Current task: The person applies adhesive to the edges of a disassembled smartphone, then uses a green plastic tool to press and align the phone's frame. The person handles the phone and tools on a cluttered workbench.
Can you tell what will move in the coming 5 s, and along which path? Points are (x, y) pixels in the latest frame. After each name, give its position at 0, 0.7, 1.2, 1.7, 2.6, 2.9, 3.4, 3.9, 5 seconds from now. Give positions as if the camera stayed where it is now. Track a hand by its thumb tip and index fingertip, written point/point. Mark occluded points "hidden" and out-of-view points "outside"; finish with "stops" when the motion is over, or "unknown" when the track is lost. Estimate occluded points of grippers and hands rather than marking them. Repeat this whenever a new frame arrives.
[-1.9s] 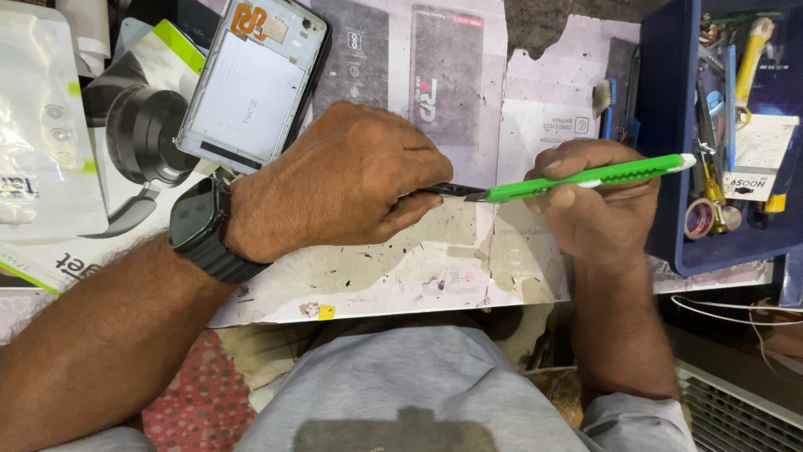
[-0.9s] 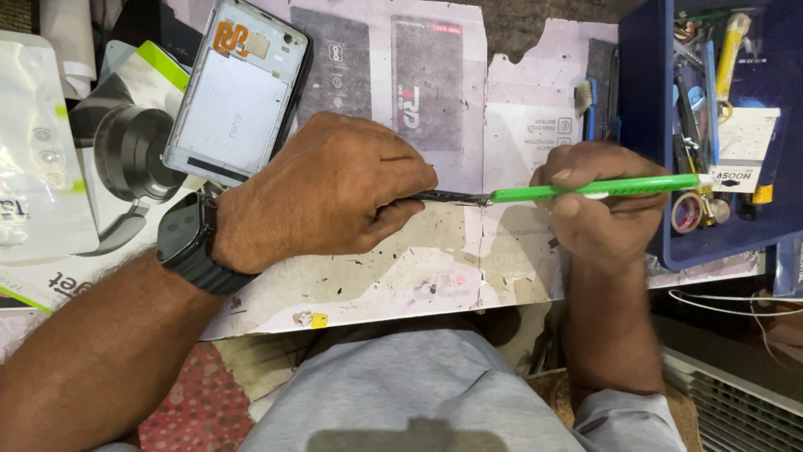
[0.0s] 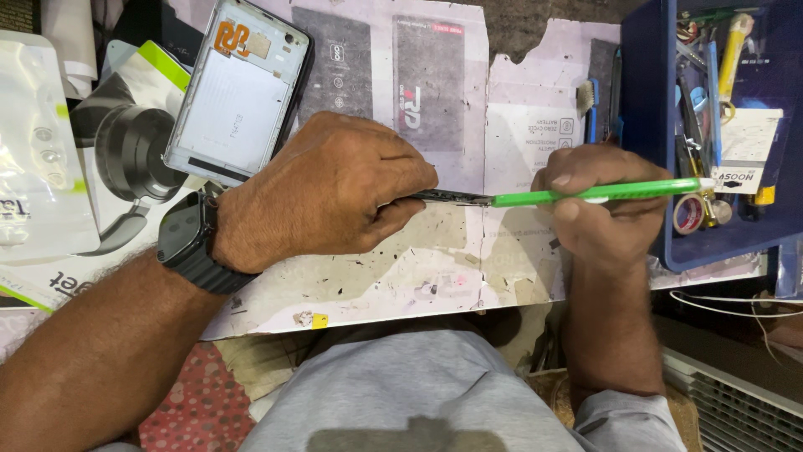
thin black smartphone frame: (425, 195) (426, 195) (427, 196) (427, 196) (441, 194) (448, 193) (452, 182) (454, 179) (445, 180)
green craft knife: (597, 193) (599, 198) (621, 199) (542, 185) (548, 136) stops
left hand: (418, 206)/(421, 186) (417, 207)/(423, 186) (411, 199)/(427, 186) (412, 206)/(416, 189) (414, 202)/(420, 186) (417, 193)/(433, 178) (417, 191)/(435, 180) (419, 191)/(436, 182) (432, 194)/(460, 142)
right hand: (558, 201)/(567, 182) (561, 206)/(568, 190) (588, 207)/(597, 195) (554, 176)/(540, 171) (461, 214)/(486, 193) (461, 209)/(489, 186) (470, 192)/(503, 187) (474, 189)/(493, 181) (473, 190)/(484, 190)

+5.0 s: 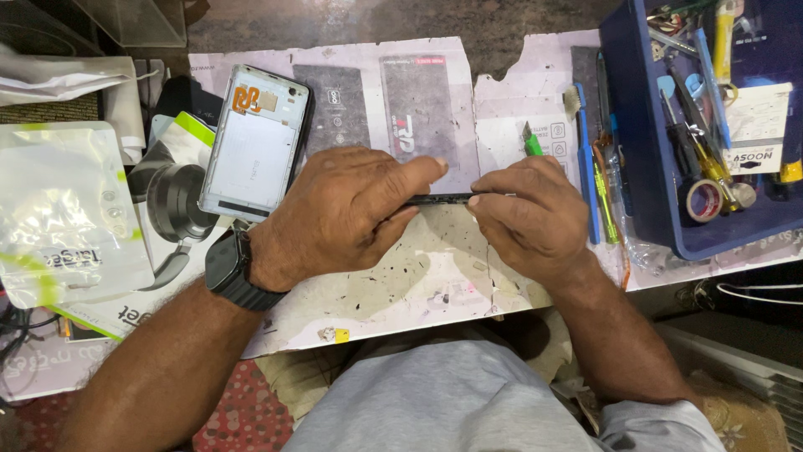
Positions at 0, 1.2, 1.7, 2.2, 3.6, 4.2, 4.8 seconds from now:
thin black smartphone frame: (437, 198) (425, 201) stops
left hand: (425, 213)/(437, 164) (408, 210)/(418, 124) (408, 215)/(408, 109) (404, 215)/(407, 109) (400, 210)/(407, 108) (400, 211)/(407, 108) (399, 206)/(414, 115)
right hand: (469, 205)/(476, 203) (467, 207)/(474, 206) (468, 208)/(475, 207) (466, 207)/(484, 201) (464, 203)/(496, 187) (464, 203)/(495, 187) (466, 202)/(473, 206)

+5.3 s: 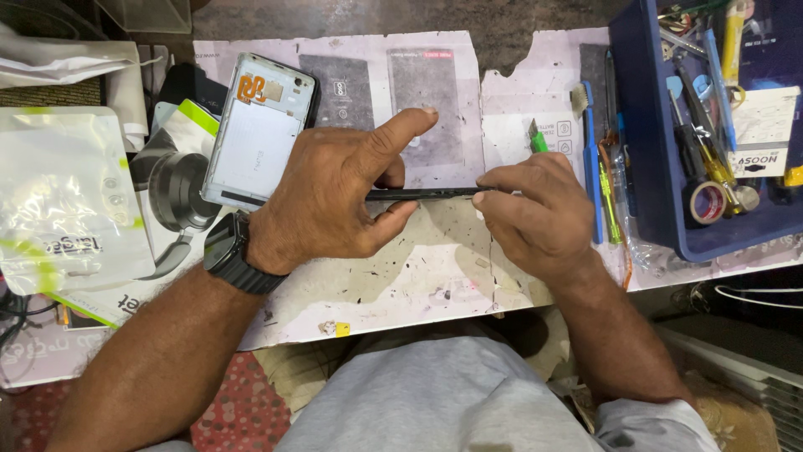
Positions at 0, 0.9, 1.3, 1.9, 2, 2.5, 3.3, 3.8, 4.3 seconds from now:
thin black smartphone frame: (429, 193) (434, 192) (438, 193) (440, 193) (440, 192) (441, 191) (437, 195) (437, 195) (463, 184)
left hand: (409, 200)/(428, 110) (434, 207)/(439, 124) (440, 201)/(440, 120) (442, 199)/(443, 120) (441, 199)/(442, 119) (429, 202)/(444, 119) (427, 201)/(439, 108) (432, 202)/(442, 105) (430, 201)/(441, 190)
right hand: (478, 200)/(481, 202) (476, 197)/(505, 182) (478, 194)/(505, 179) (481, 199)/(493, 200) (482, 200)/(489, 201) (479, 200)/(476, 201) (471, 206)/(459, 198) (465, 206)/(453, 198) (481, 195)/(491, 187)

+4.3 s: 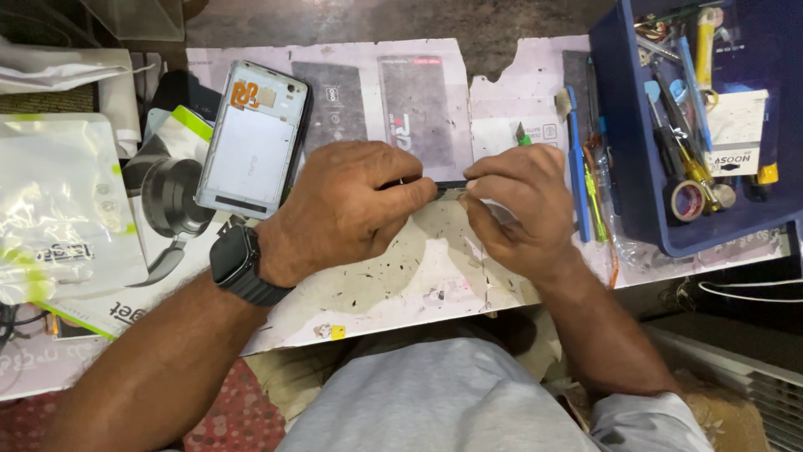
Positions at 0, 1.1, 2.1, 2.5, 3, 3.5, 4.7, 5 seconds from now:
thin black smartphone frame: (447, 185) (444, 192) (431, 194) (438, 188) stops
green craft knife: (524, 139) (524, 139) (524, 139) (524, 139) (524, 139) (552, 175) (535, 175) (535, 175)
small yellow-green screwdriver: (593, 201) (593, 201) (593, 201) (593, 201) (593, 201) (593, 201) (613, 185) (617, 181)
left hand: (416, 202)/(426, 191) (413, 213)/(432, 199) (417, 202)/(431, 140) (422, 202)/(434, 159) stops
right hand: (465, 195)/(474, 186) (469, 201)/(474, 198) (453, 206)/(452, 196) (454, 201)/(454, 193) (505, 198)/(505, 191) (553, 204)/(574, 181) (595, 209)/(612, 187) (612, 225)/(614, 205)

